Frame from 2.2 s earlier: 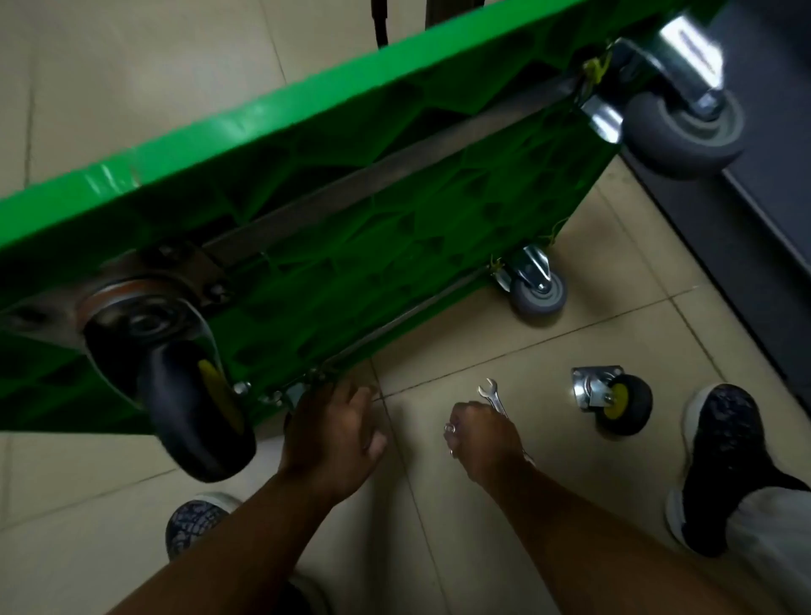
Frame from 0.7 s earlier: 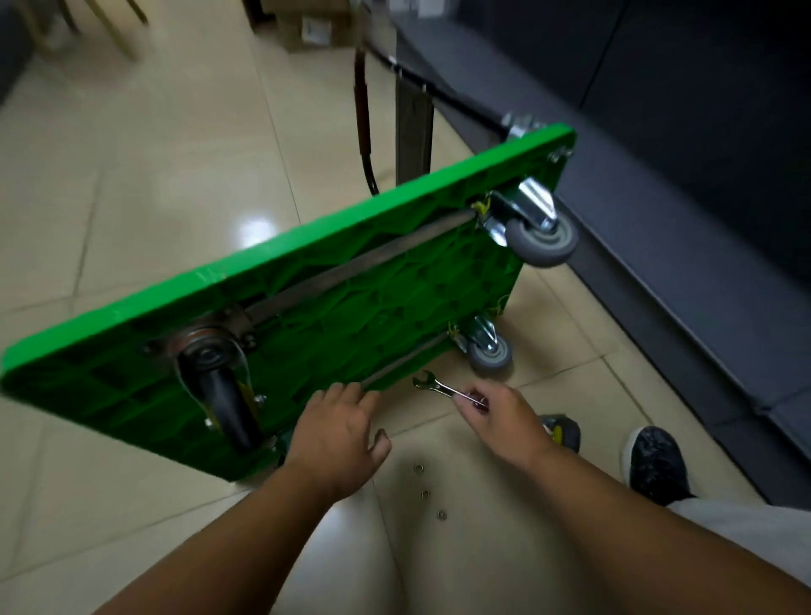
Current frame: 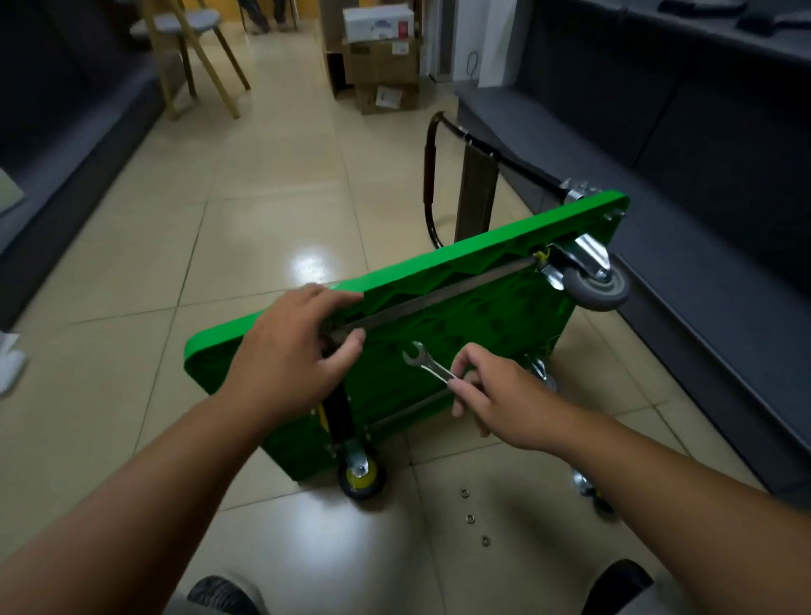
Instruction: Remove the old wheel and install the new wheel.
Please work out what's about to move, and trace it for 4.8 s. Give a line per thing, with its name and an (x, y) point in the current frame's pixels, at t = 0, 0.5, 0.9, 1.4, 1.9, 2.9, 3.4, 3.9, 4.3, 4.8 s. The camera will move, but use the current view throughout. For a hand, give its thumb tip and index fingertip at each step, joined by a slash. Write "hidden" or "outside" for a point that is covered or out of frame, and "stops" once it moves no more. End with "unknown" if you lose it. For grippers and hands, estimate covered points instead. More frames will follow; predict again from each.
silver open-end wrench: (442, 372) (387, 354) (384, 356) (373, 358) (361, 366) (360, 361) (364, 356) (365, 356) (370, 342) (394, 371)
left hand: (361, 330)/(360, 293) (321, 316)/(319, 272) (320, 326)/(331, 272) (318, 323)/(330, 272) (318, 323)/(329, 271) (317, 321)/(328, 272) (317, 319)/(328, 271) (316, 317)/(327, 270) (320, 317)/(329, 269) (306, 324)/(319, 271)
right hand: (447, 381)/(455, 381) (394, 361)/(394, 354) (392, 361)/(393, 357) (381, 362)/(383, 366) (362, 373)/(361, 390) (362, 369)/(373, 390) (367, 365)/(386, 375) (365, 364)/(387, 366) (372, 345)/(393, 340) (402, 368)/(427, 397)

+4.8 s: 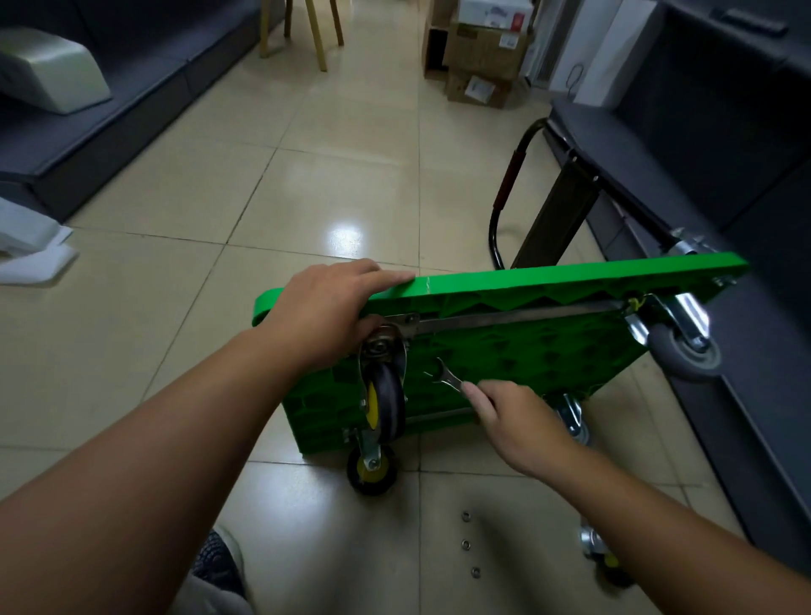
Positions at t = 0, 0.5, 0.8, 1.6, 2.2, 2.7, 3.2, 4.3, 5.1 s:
silver open-end wrench: (457, 384) (429, 385) (414, 370) (433, 348) (448, 371) (412, 368) (403, 368) (424, 374) (403, 362)
left hand: (382, 310)/(412, 259) (366, 322)/(406, 276) (367, 318)/(404, 275) stops
right hand: (465, 384)/(481, 420) (434, 392)/(428, 403) (420, 379)/(412, 387) (439, 347)/(458, 363) (450, 385)/(447, 385) (413, 379)/(411, 383) (394, 374)/(394, 380) (423, 382)/(419, 391) (392, 373)/(392, 386)

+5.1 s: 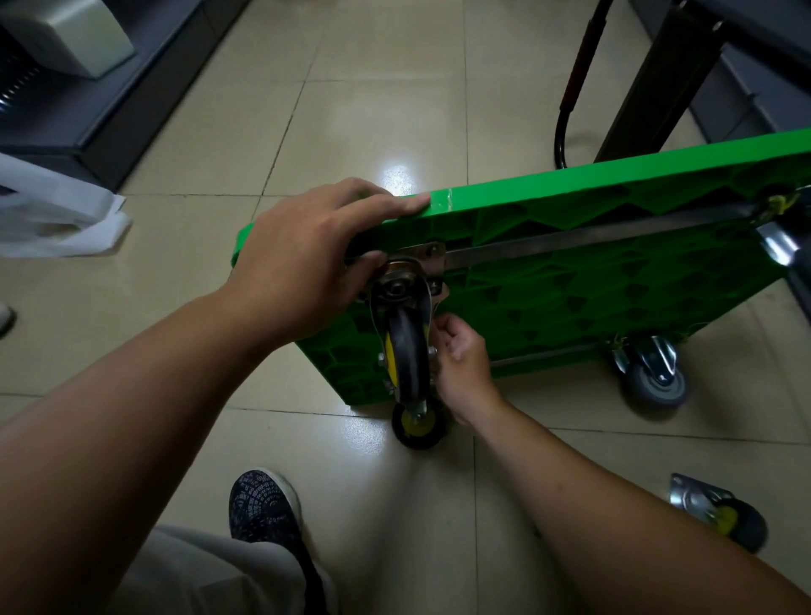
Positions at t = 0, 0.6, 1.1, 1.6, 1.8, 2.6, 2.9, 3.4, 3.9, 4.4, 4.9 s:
silver open-end wrench: (436, 308) (478, 281) (458, 316) (437, 314) (438, 310) (507, 290) (472, 321) (442, 317) (475, 295) (498, 273) (447, 314)
right hand: (424, 322)/(425, 338) (476, 283)/(509, 282) (463, 328)/(466, 334) (425, 318)/(428, 330) (429, 321)/(436, 333) (506, 294)/(534, 296) (482, 335)/(484, 334) (443, 329)/(445, 333) (481, 300)/(492, 300) (510, 274)/(529, 266) (452, 330)/(459, 328)

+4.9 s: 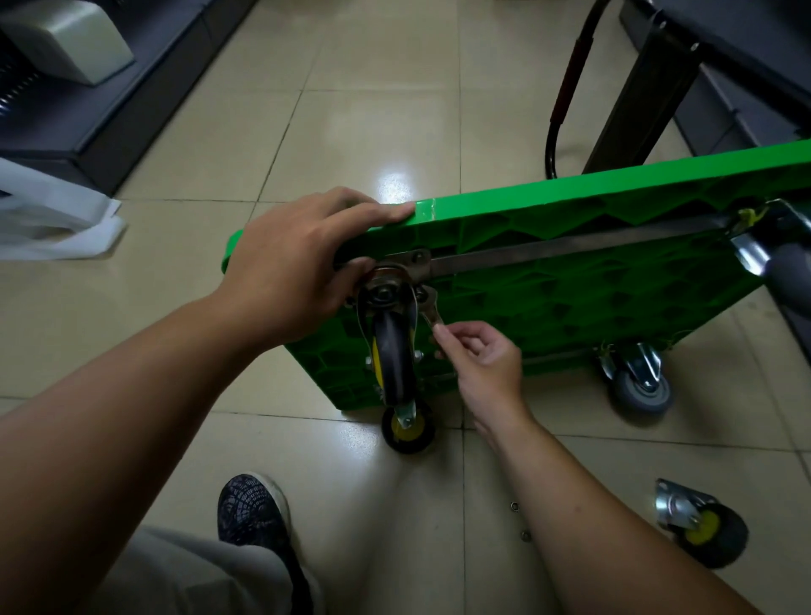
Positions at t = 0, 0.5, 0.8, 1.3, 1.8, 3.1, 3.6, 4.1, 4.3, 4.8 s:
silver open-end wrench: (435, 320) (430, 317) (460, 284) (511, 259) (434, 325) (473, 286) (431, 334) (423, 307) (428, 317) (461, 281)
right hand: (439, 335)/(446, 334) (436, 325)/(441, 330) (471, 286)/(490, 279) (512, 282)/(522, 277) (436, 340)/(443, 341) (480, 288)/(498, 282) (429, 339)/(433, 344) (404, 330)/(405, 337) (430, 320)/(433, 327) (464, 283)/(488, 274)

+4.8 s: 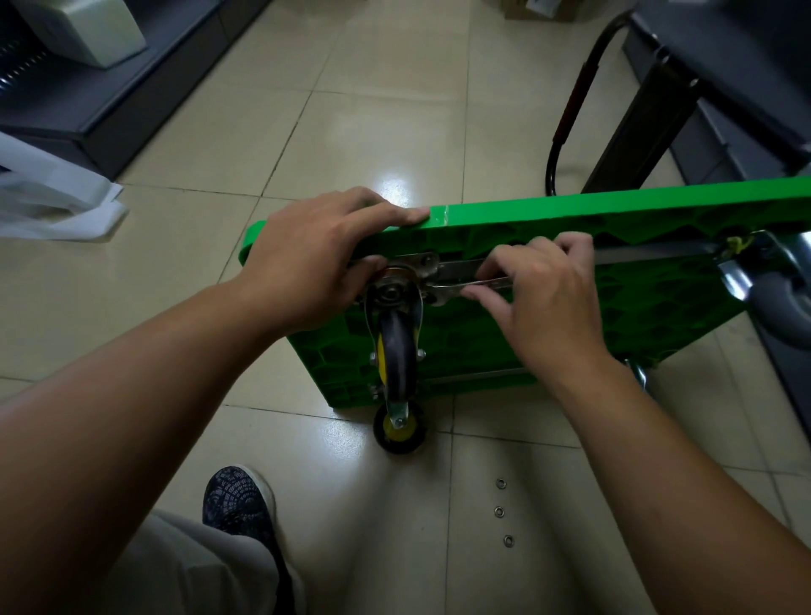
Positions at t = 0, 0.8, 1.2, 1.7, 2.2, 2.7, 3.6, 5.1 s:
silver open-end wrench: (466, 287) (434, 330) (448, 355) (495, 441) (515, 451) (516, 451) (493, 436) hidden
right hand: (468, 289)/(491, 281) (436, 342)/(442, 344) (451, 363)/(457, 368) (509, 457)/(499, 440) (525, 466)/(521, 457) (528, 454)/(525, 452) (452, 304)/(441, 327) (421, 299)/(433, 307)

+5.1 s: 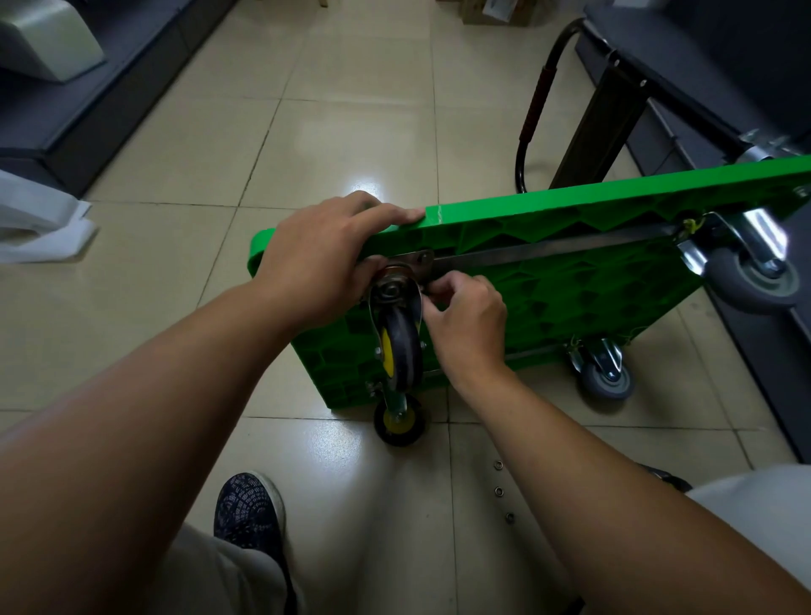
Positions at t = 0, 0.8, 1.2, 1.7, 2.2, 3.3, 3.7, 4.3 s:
right hand: (417, 293)/(429, 299) (420, 286)/(423, 306) (420, 291)/(429, 295) (421, 291)/(412, 310) (415, 299)/(429, 297) (414, 296)/(428, 300) (426, 294)/(429, 294) (419, 295)/(424, 307)

